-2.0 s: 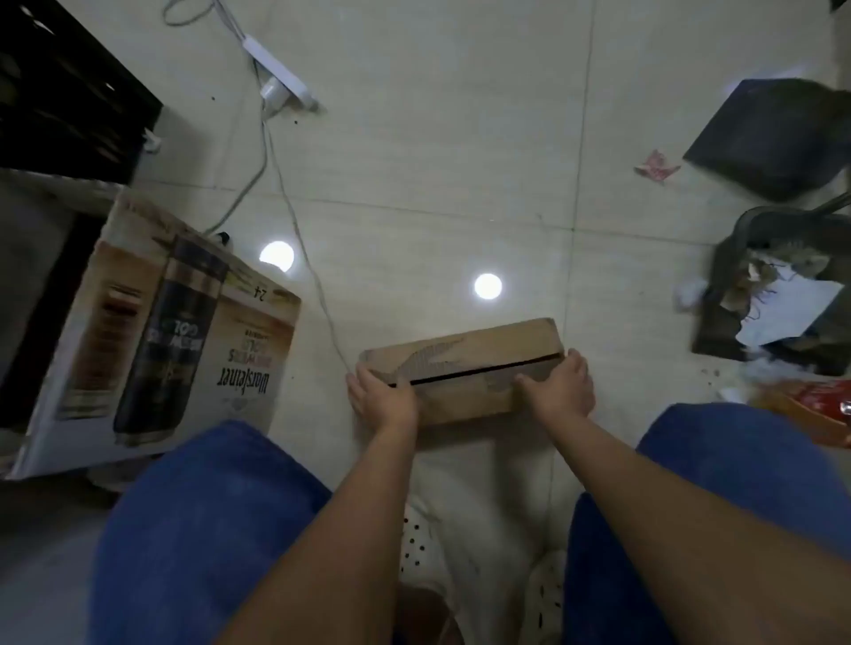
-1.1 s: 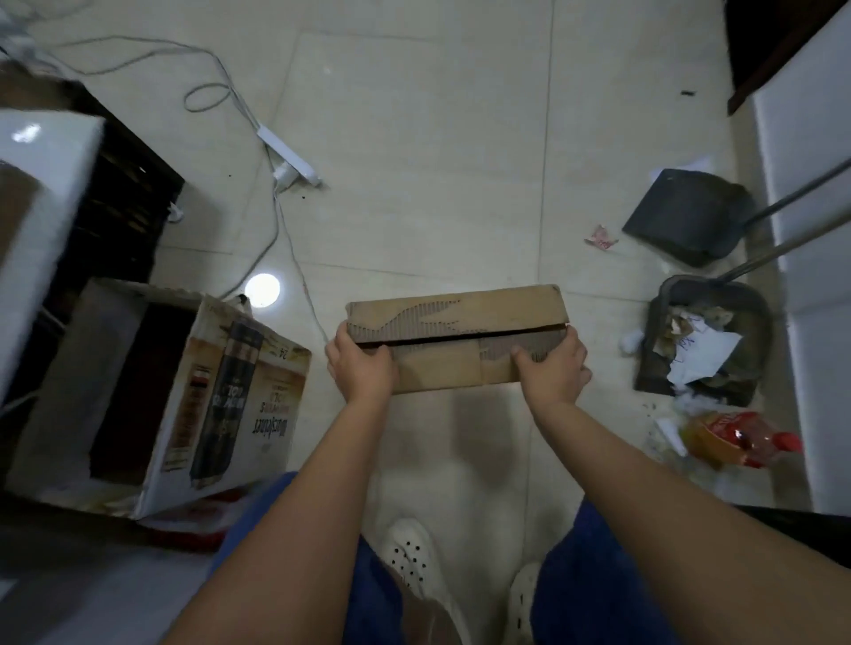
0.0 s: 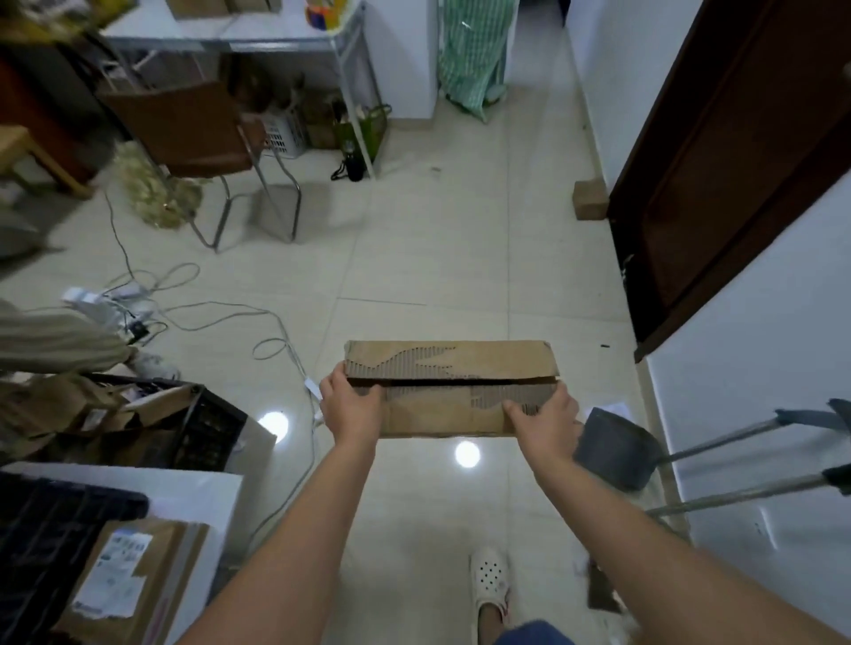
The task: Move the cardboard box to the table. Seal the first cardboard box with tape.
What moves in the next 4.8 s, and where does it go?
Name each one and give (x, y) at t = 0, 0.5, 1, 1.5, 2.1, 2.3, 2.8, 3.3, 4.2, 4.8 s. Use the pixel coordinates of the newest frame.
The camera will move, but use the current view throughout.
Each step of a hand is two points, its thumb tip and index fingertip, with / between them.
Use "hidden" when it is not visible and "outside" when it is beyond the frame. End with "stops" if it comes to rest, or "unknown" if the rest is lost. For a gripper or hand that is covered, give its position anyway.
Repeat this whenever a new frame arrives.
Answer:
long brown cardboard box with torn surface: (449, 387) (428, 268) (400, 177) (379, 104) (340, 59) (324, 45) (299, 24) (274, 20) stops
orange and blue tape dispenser: (320, 16) (320, 16) (320, 16) (320, 16) (320, 16) (320, 16) (320, 16) (320, 16) (320, 13) outside
left hand: (372, 384)/(343, 362) (362, 250)/(339, 237) (338, 145)/(322, 137) (336, 73)/(319, 70) (299, 26)/(283, 26) (282, 10)/(268, 11) outside outside outside outside
right hand: (506, 401)/(557, 385) (478, 249)/(520, 236) (432, 147)/(466, 140) (417, 68)/(435, 61) (369, 22)/(382, 18) (349, 10)/(362, 8) outside outside (306, 13)/(320, 10) outside

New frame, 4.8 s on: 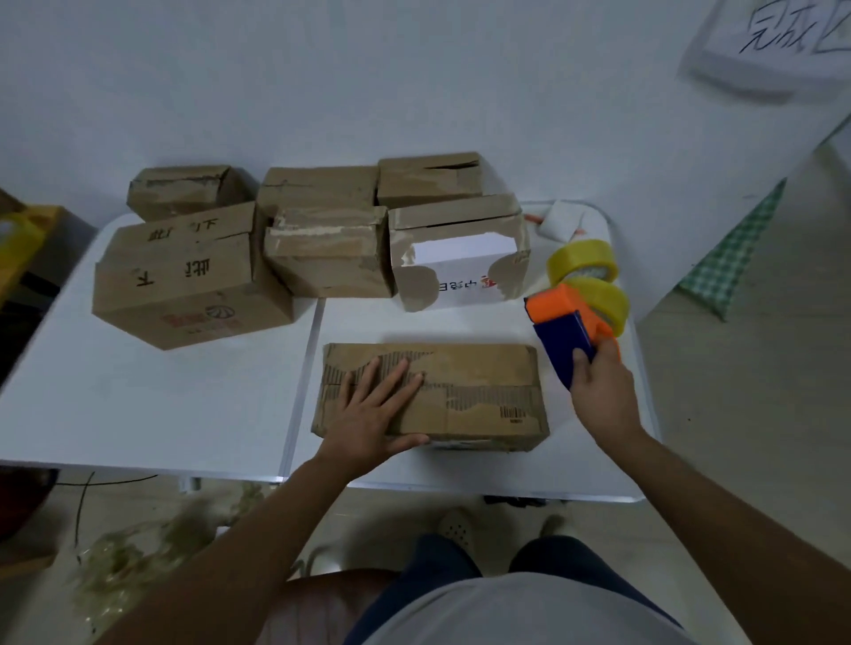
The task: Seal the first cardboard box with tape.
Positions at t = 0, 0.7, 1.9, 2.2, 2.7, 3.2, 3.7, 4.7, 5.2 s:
long brown cardboard box with torn surface: (431, 395) (471, 395) (479, 396) (479, 396) (479, 396) (479, 396) (476, 397) (473, 399) (485, 394)
orange and blue tape dispenser: (572, 330) (480, 353) (483, 352) (499, 361) (481, 366) (459, 370) (457, 371) (457, 371) (495, 372)
left hand: (426, 436)/(417, 373) (441, 384)/(444, 362) (413, 325)/(421, 329) (351, 344)/(361, 350) (349, 362)/(354, 365) (336, 368)/(341, 371) (366, 373)/(368, 383) (410, 431)/(405, 339) (416, 427)/(413, 347)
right hand: (579, 348)/(583, 349) (488, 332)/(500, 345) (469, 329)/(490, 331) (478, 338)/(505, 340) (451, 343)/(490, 350) (434, 352)/(476, 352) (433, 353)/(475, 353) (429, 349)/(470, 349) (463, 352)/(514, 351)

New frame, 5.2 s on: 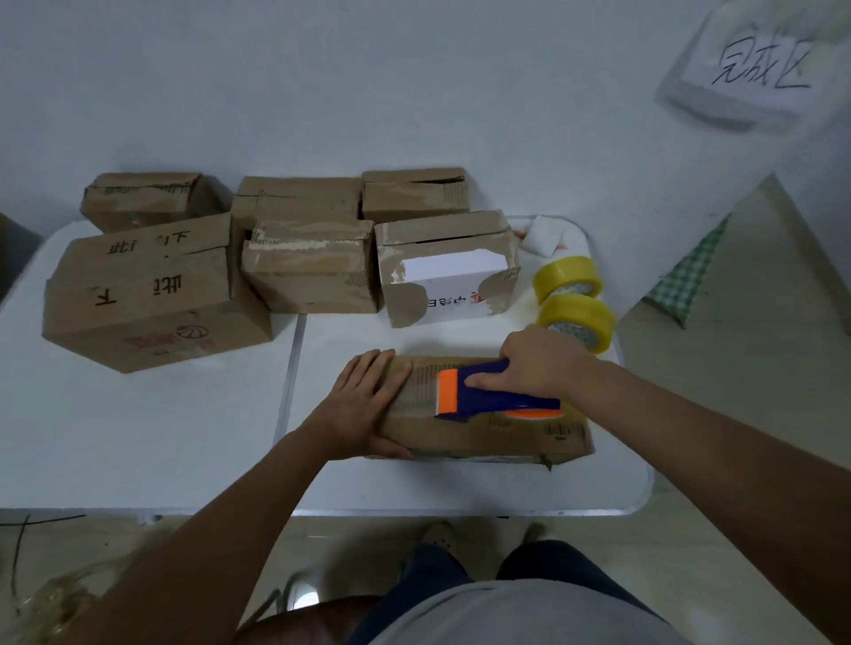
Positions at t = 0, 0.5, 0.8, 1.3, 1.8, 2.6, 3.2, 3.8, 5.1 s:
long brown cardboard box with torn surface: (479, 412) (442, 408) (428, 406) (426, 404) (424, 403) (377, 385) stops
orange and blue tape dispenser: (495, 394) (496, 397) (485, 396) (503, 395) (584, 404) (506, 421) (541, 431) (591, 447) (560, 426)
left hand: (414, 452)/(407, 367) (377, 451)/(377, 361) (418, 379)/(403, 338) (417, 383)/(402, 341) (415, 382)/(400, 340) (440, 388)/(433, 350) (443, 387)/(437, 351) (477, 397)/(464, 358) (475, 444)/(471, 385)
right hand: (465, 374)/(516, 373) (468, 374)/(512, 371) (459, 373)/(499, 369) (476, 375)/(527, 377) (553, 384)/(599, 393) (488, 398)/(516, 409) (525, 410)/(552, 423) (575, 428)/(610, 445) (554, 411)/(571, 412)

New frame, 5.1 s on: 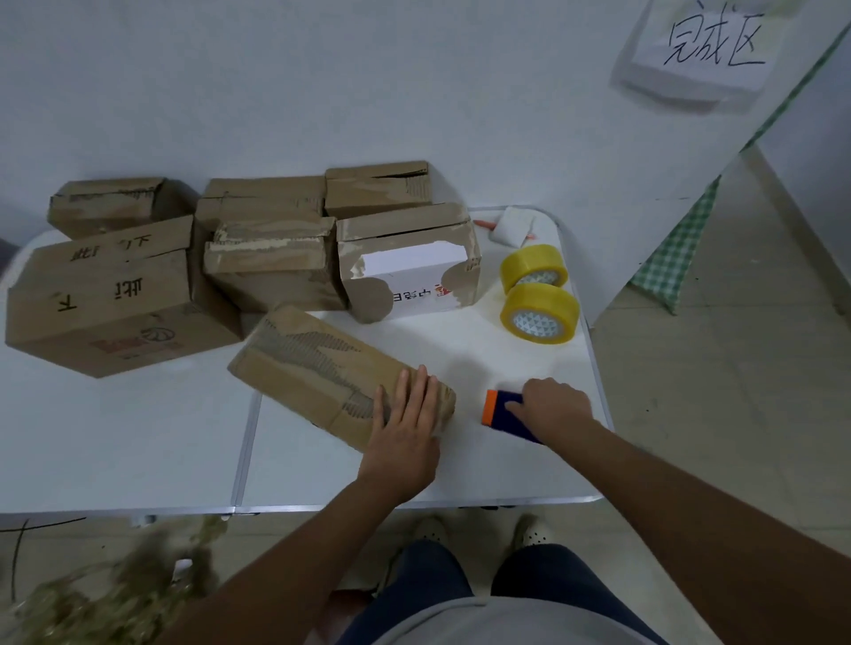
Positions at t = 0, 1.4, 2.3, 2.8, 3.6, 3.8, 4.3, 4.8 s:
long brown cardboard box with torn surface: (340, 380) (362, 380) (357, 371) stops
orange and blue tape dispenser: (521, 415) (503, 400) (461, 408) (447, 438) (458, 431) (463, 431) (480, 445) (493, 441)
left hand: (435, 436)/(429, 377) (378, 497)/(388, 428) (368, 473)/(379, 416) (386, 388)/(407, 397) (385, 395)/(398, 400) (374, 400)/(382, 406) (312, 428)/(319, 428) (286, 469)/(291, 462)
right hand: (514, 399)/(532, 401) (488, 450)/(470, 450) (479, 422)/(477, 420) (449, 416)/(474, 439) (446, 401)/(475, 418) (448, 403)/(482, 419) (450, 410)/(491, 429) (466, 421)/(497, 422)

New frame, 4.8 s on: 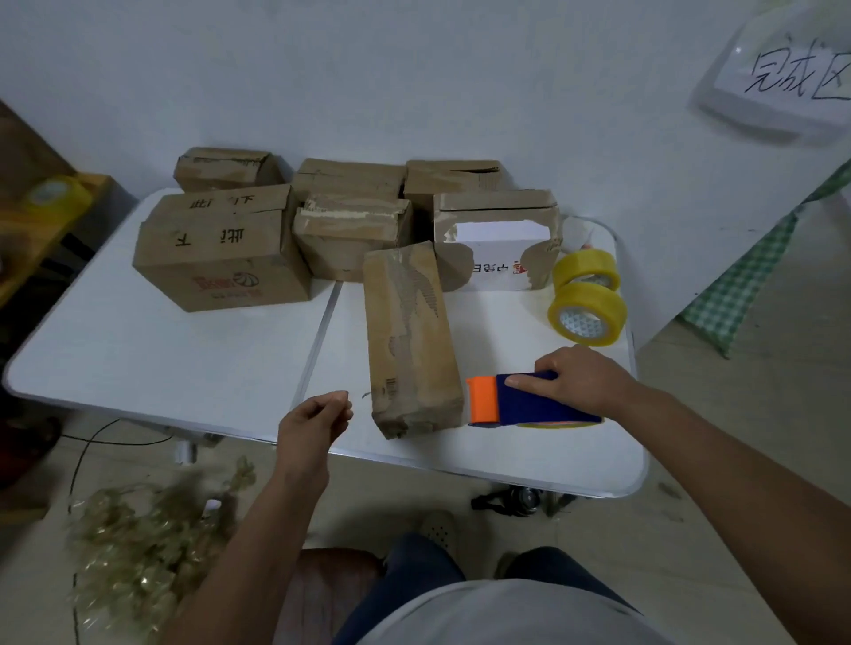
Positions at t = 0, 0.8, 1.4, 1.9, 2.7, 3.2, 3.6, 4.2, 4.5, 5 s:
long brown cardboard box with torn surface: (412, 339) (412, 339) (406, 338) (391, 336) (388, 338) (390, 335) (388, 336) (387, 333) (382, 332) (378, 333)
orange and blue tape dispenser: (532, 400) (531, 385) (518, 391) (477, 413) (479, 420) (476, 420) (484, 413) (529, 419) (517, 411) (542, 388)
left hand: (343, 398)/(347, 395) (348, 408)/(355, 410) (376, 405)/(354, 415) (345, 400)/(326, 404) (282, 414)/(295, 390) (373, 411)/(406, 383) (413, 394)/(420, 365) (422, 403)/(421, 359) stops
right hand: (510, 376)/(536, 391) (506, 364)/(538, 380) (487, 369)/(523, 384) (456, 393)/(499, 412) (459, 400)/(499, 421) (458, 399)/(501, 422) (467, 394)/(513, 414) (506, 395)/(537, 410) (505, 395)/(531, 401) (520, 365)/(543, 368)

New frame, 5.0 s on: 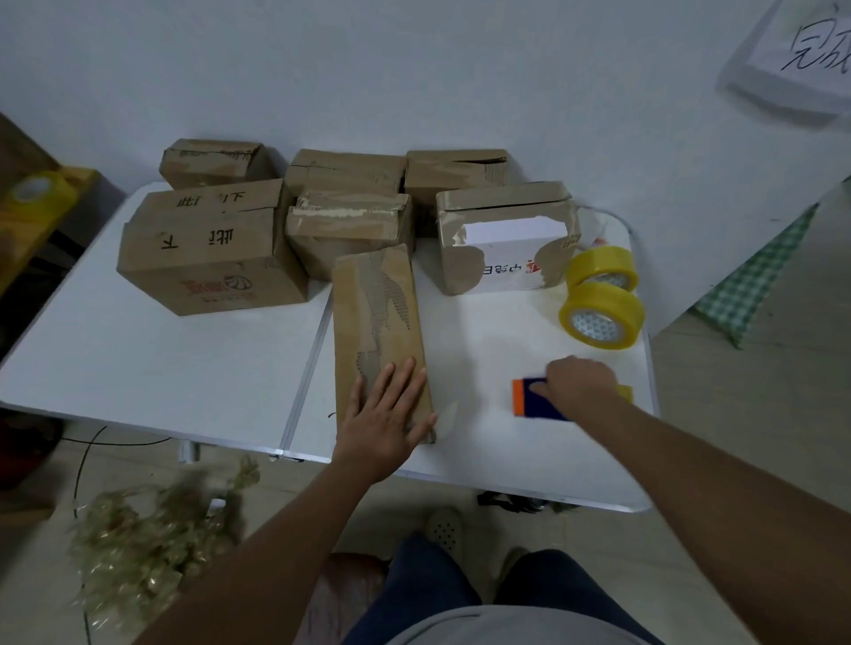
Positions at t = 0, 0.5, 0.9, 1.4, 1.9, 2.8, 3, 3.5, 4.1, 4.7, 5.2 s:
orange and blue tape dispenser: (556, 399) (510, 396) (517, 400) stops
left hand: (431, 415)/(420, 366) (430, 411)/(419, 364) (411, 393)/(420, 362) (408, 426)/(416, 378) (410, 438)/(413, 382) (411, 433)/(412, 381) (410, 433)/(412, 380) (416, 429)/(417, 381) (294, 433)/(330, 440) (316, 446)/(327, 456) (329, 470)/(325, 460)
right hand: (532, 373)/(556, 376) (501, 394)/(516, 382) (455, 409)/(449, 404) (468, 407)/(466, 409) (468, 407)/(466, 410) (435, 411)/(437, 391) (436, 435)/(440, 423) (427, 436)/(435, 409) (380, 449)/(366, 393) (373, 448)/(368, 398) (373, 447)/(366, 398)

